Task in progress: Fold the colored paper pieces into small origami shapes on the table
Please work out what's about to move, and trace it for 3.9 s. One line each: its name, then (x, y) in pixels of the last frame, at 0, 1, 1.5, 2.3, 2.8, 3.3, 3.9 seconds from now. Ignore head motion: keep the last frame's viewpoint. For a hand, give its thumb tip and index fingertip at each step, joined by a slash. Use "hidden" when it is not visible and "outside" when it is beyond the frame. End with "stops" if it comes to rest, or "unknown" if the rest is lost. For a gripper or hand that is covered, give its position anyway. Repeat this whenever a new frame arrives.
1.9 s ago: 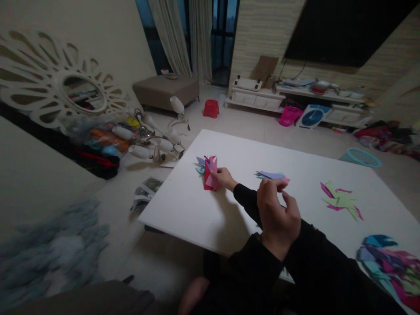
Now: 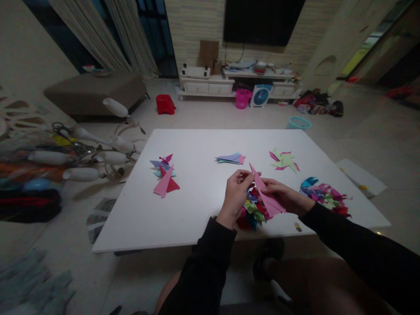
pink paper airplane: (266, 196) (249, 185) (232, 151) (222, 159) stops
pink paper airplane: (163, 184) (163, 184) (163, 184) (163, 184) (159, 186) (195, 183) (258, 177)
left hand: (257, 173)/(252, 176) (244, 170)/(243, 175) (242, 174)/(241, 178) (239, 173)/(237, 178) (231, 169)/(230, 173) (229, 173)/(228, 177) (257, 183)/(255, 183)
right hand: (261, 192)/(251, 184) (249, 180)/(250, 181) (238, 151)/(236, 150) (189, 184)/(183, 181) (172, 189)/(166, 190) unknown

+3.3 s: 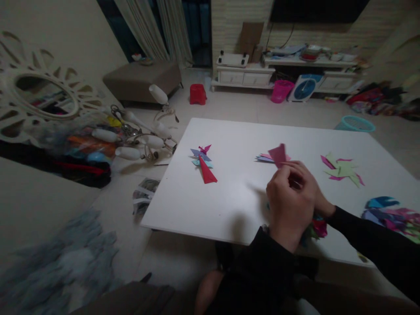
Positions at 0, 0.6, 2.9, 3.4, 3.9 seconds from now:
pink paper airplane: (242, 179) (335, 186) (276, 156) stops
red paper airplane: (207, 173) (207, 173) hidden (231, 164) (342, 207)
left hand: (306, 177)/(306, 182) (339, 195)/(333, 194) (228, 169)/(226, 168) (245, 164)/(240, 166) (383, 215)/(349, 200)

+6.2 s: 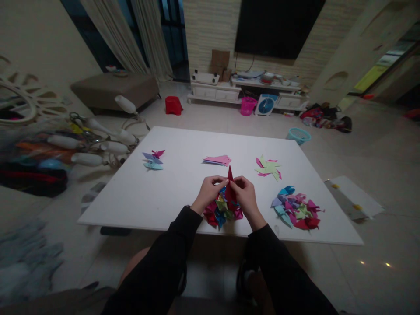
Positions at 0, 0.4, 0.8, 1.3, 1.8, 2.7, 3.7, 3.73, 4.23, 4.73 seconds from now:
red paper airplane: (230, 188) (229, 184) (229, 182) (227, 175) (223, 187) (225, 170) (210, 159) (209, 159) (219, 161) (219, 161)
light blue paper crane: (154, 165) (154, 165) (154, 165) (154, 165) (154, 165) (154, 165) (154, 165) (154, 165) (153, 167) (175, 172)
left hand: (230, 181)/(228, 184) (230, 182)/(224, 178) (230, 178)/(227, 176) (228, 178)/(224, 174) (224, 176)/(221, 176) (201, 178)/(203, 173) (188, 175)/(189, 173) (187, 175)/(187, 172) (171, 169)/(170, 167) (177, 170)/(178, 168)
right hand: (229, 182)/(232, 183) (231, 178)/(231, 180) (229, 180)/(230, 180) (226, 182)/(227, 180) (224, 182)/(224, 183) (220, 172)/(220, 172) (207, 160)/(208, 160) (203, 162)/(204, 161) (154, 177)/(152, 173) unknown

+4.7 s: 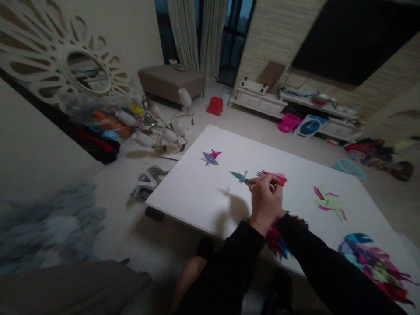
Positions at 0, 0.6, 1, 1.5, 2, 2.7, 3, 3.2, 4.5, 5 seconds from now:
light blue paper crane: (240, 178) (302, 206) (313, 212) (318, 215) (326, 219) (368, 223) outside outside hidden hidden
left hand: (276, 186)/(282, 185) (305, 217)/(301, 211) (309, 215)/(307, 215) (318, 215)/(305, 209) (319, 219)/(310, 215) (315, 221)/(307, 211) (314, 219)/(304, 211) (310, 216)/(300, 210) (298, 207)/(300, 205) (267, 179)/(271, 181)

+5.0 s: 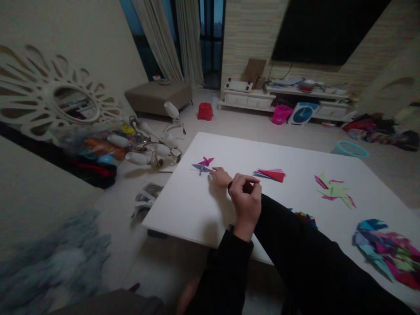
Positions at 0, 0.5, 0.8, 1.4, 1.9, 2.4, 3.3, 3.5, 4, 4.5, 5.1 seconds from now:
lavender paper crane: (203, 169) (225, 176) (296, 195) (293, 195) (290, 199) (286, 197) (295, 201) (296, 199) (300, 200) stops
left hand: (255, 183)/(259, 185) (250, 180)/(249, 181) (275, 193)/(270, 190) (317, 199)/(308, 198) (310, 202)/(300, 195) (305, 197)/(295, 190) (314, 208)/(301, 193) (315, 206)/(300, 192) (319, 208)/(305, 198) stops
right hand: (227, 181)/(228, 183) (238, 182)/(239, 183) (320, 205)/(312, 203) (323, 207)/(322, 210) (316, 211)/(316, 203) (307, 211)/(308, 197) (316, 205)/(314, 204) (317, 205)/(314, 203) (322, 205)/(320, 207) (324, 205)/(324, 208) (326, 206)/(326, 210)

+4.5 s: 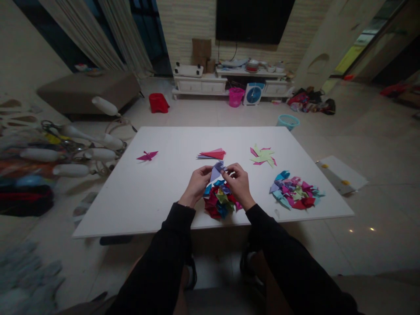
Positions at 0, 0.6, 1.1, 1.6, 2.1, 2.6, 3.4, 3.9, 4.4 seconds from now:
lavender paper crane: (217, 171) (218, 171) (227, 165) (230, 165) (231, 165) (253, 167) (274, 183) stops
left hand: (220, 173)/(216, 170) (221, 174)/(216, 169) (229, 189)/(234, 180) (237, 190)/(238, 176) (242, 193)/(245, 179) (237, 188)/(239, 188) (225, 181)/(225, 180) (201, 174)/(206, 175) (164, 164)/(169, 164)
right hand: (222, 171)/(223, 173) (223, 171)/(224, 174) (230, 170)/(228, 170) (234, 169)/(231, 169) (235, 170)/(231, 171) (257, 169)/(255, 169) (277, 175)/(275, 167) (228, 167)/(226, 153) (158, 168)/(153, 161)

